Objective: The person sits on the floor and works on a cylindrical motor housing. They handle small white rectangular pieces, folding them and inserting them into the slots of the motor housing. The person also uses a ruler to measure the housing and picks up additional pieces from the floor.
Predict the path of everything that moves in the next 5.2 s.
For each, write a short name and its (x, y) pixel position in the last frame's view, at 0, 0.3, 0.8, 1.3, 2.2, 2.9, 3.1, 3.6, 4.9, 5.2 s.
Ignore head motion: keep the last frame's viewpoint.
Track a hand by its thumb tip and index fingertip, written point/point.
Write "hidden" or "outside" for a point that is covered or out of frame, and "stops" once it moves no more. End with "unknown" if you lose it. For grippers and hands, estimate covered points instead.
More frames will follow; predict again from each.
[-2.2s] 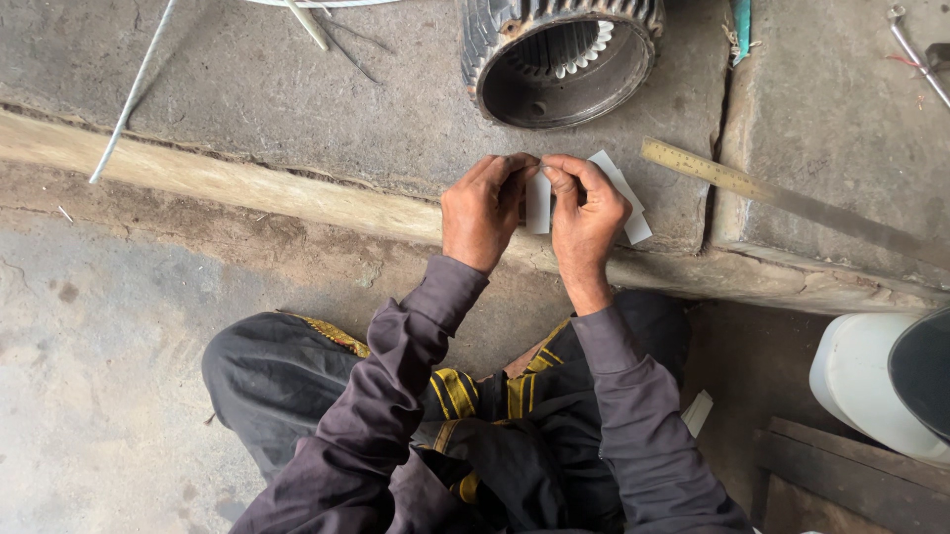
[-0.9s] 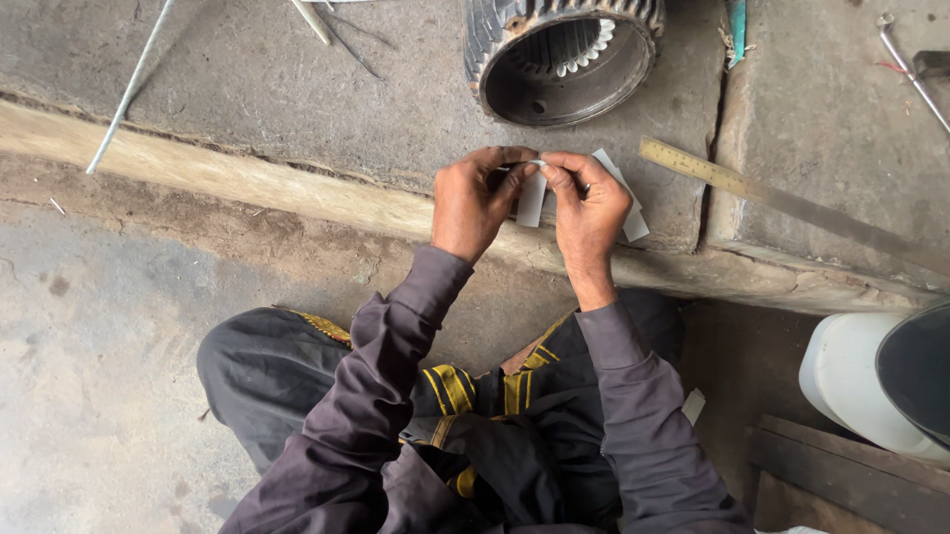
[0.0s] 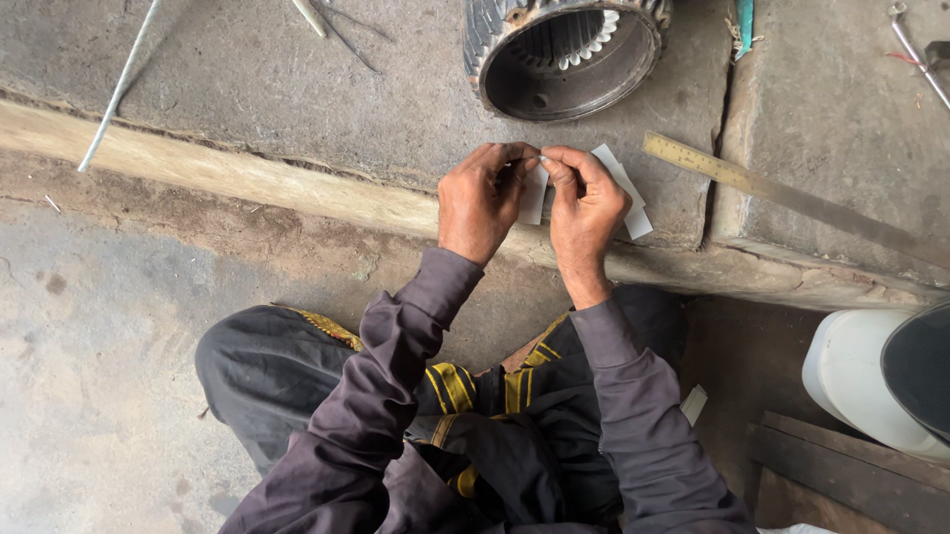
white insulation paper strip: (533, 193) (534, 194) (536, 195) (534, 194) (562, 140) (530, 191) (532, 189) hidden hidden hidden
left hand: (534, 164)/(526, 154) (532, 164)/(525, 152) (534, 167)/(527, 153) (531, 162)/(525, 156) (535, 164)/(527, 156) (531, 166)/(524, 152) (528, 156)/(527, 151) (514, 127)/(539, 109) outside outside
right hand: (550, 156)/(551, 148) (550, 156)/(548, 150) (550, 160)/(552, 157) (547, 163)/(550, 156) (608, 140)/(597, 132) (541, 181)/(543, 161) (546, 163)/(546, 152) (557, 109)/(559, 103) outside outside

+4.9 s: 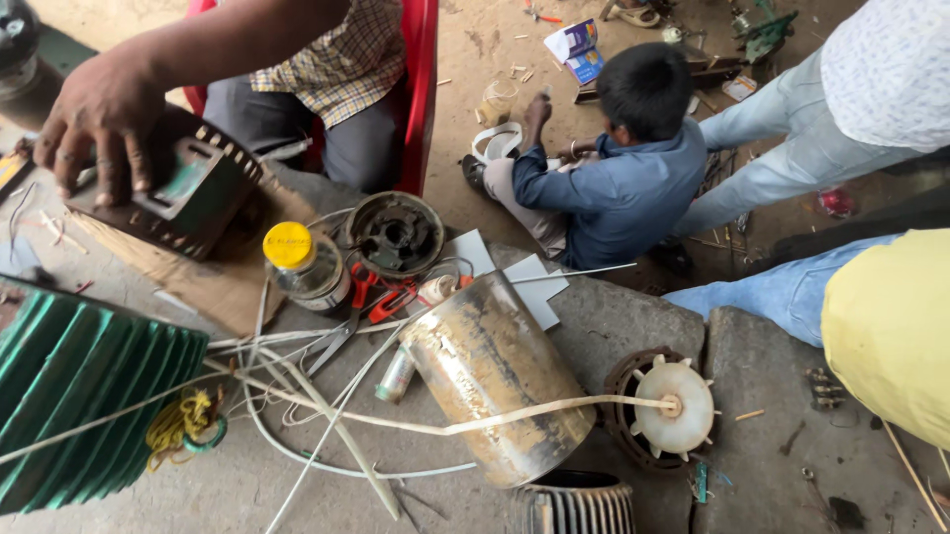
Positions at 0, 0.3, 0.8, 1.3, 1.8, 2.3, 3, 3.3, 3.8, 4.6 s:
left hand: (382, 95)/(384, 82) (388, 5)/outside (463, 223)/(466, 216) (507, 504)/(510, 498) outside outside outside outside outside outside
right hand: (383, 217)/(385, 200) (443, 238)/(444, 223) (539, 440)/(536, 424) (541, 522)/(539, 506) outside outside outside outside outside outside

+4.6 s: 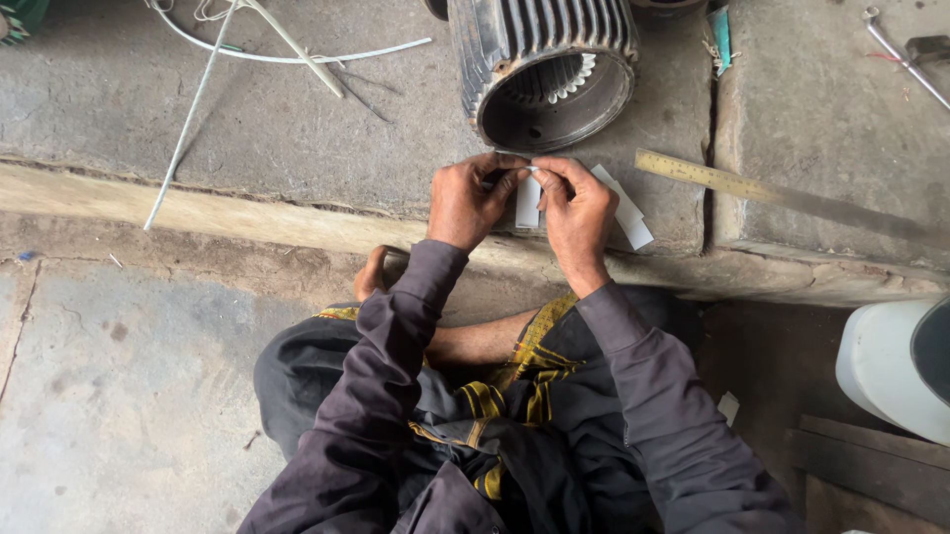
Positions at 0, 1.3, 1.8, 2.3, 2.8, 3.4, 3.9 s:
white insulation paper strip: (528, 200) (522, 205) (521, 207) (518, 205) (651, 160) (648, 111) (648, 111)
white insulation paper strip: (619, 199) (619, 199) (619, 199) (619, 199) (619, 199) (615, 185) (556, 164)
right hand: (536, 170)/(535, 162) (535, 172)/(536, 169) (534, 175)/(536, 169) (540, 173)/(531, 174) (679, 148)/(674, 143) (621, 207)/(642, 188) (560, 185)/(560, 177)

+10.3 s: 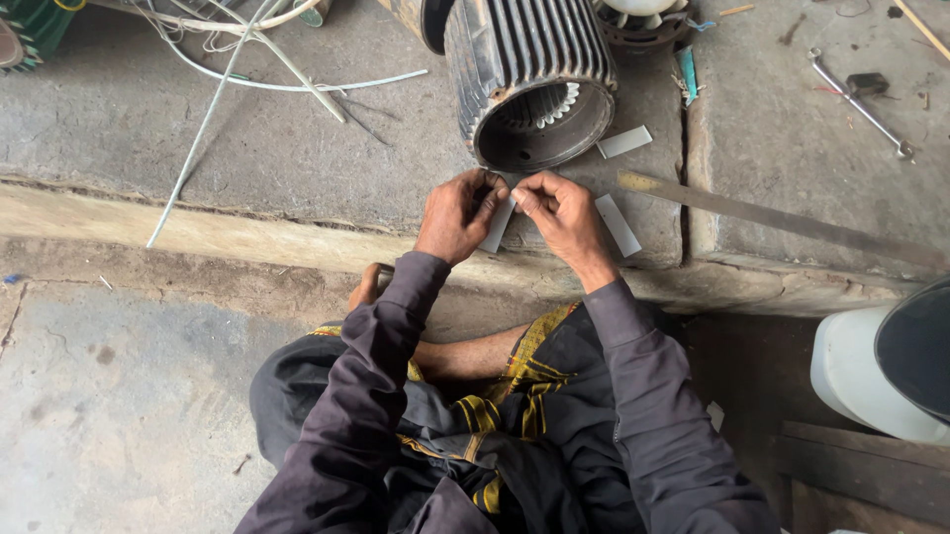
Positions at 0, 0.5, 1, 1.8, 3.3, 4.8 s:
white insulation paper strip: (499, 223) (501, 223) (500, 216) (521, 209) (517, 214) (507, 220)
right hand: (516, 196)/(516, 196) (521, 195)/(518, 189) (527, 197)/(521, 193) (527, 193)/(525, 171) (521, 188)/(521, 179) (517, 193)/(517, 187)

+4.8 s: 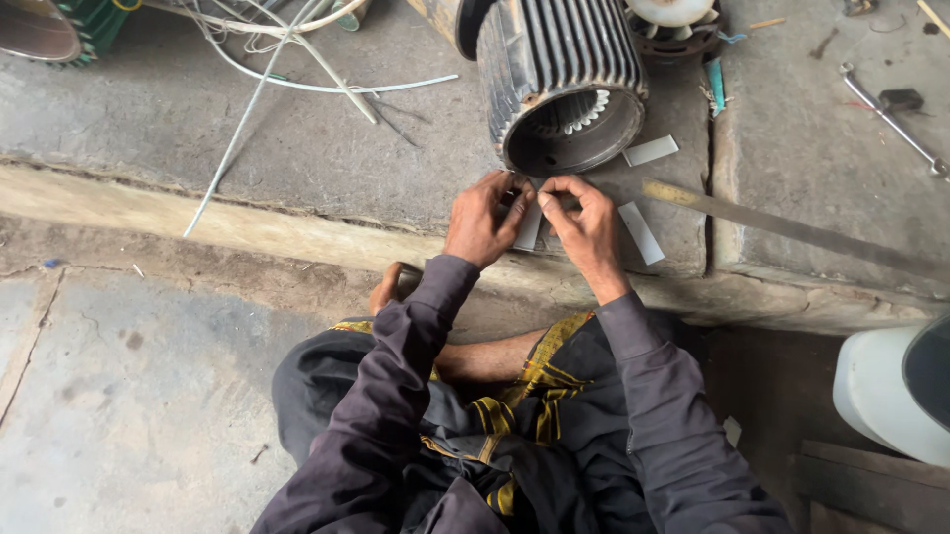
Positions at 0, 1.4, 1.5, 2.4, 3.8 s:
white insulation paper strip: (528, 224) (647, 156) stops
white insulation paper strip: (641, 233) (641, 233) (641, 233) (641, 233) (485, 308)
right hand: (541, 198)/(541, 192) (696, 143)/(703, 129) (643, 202)/(661, 188) (623, 274)/(620, 262) (493, 318)/(498, 313)

